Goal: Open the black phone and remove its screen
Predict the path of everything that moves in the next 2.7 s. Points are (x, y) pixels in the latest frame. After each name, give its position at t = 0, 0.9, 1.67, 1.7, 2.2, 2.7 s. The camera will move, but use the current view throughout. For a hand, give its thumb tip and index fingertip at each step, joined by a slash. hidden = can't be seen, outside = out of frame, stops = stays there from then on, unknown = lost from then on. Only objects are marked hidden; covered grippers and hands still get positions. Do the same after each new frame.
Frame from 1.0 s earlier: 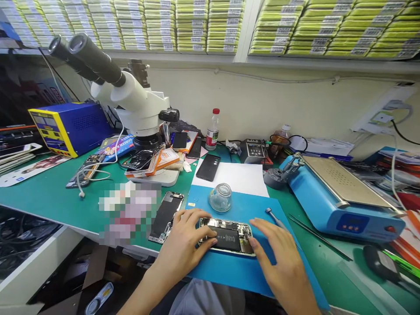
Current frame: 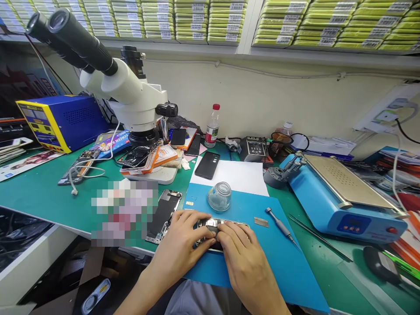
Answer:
detached phone screen assembly: (163, 215) (163, 215) (163, 215) (163, 215) (158, 234) hidden
left hand: (210, 235)/(213, 238) (212, 236)/(213, 237) (202, 231)/(209, 229) (196, 231)/(203, 227) (139, 265)/(151, 247) unknown
right hand: (226, 242)/(213, 235) (234, 236)/(223, 238) (231, 238)/(218, 237) (231, 238)/(218, 237) (247, 232)/(235, 228) (264, 212)/(238, 214)

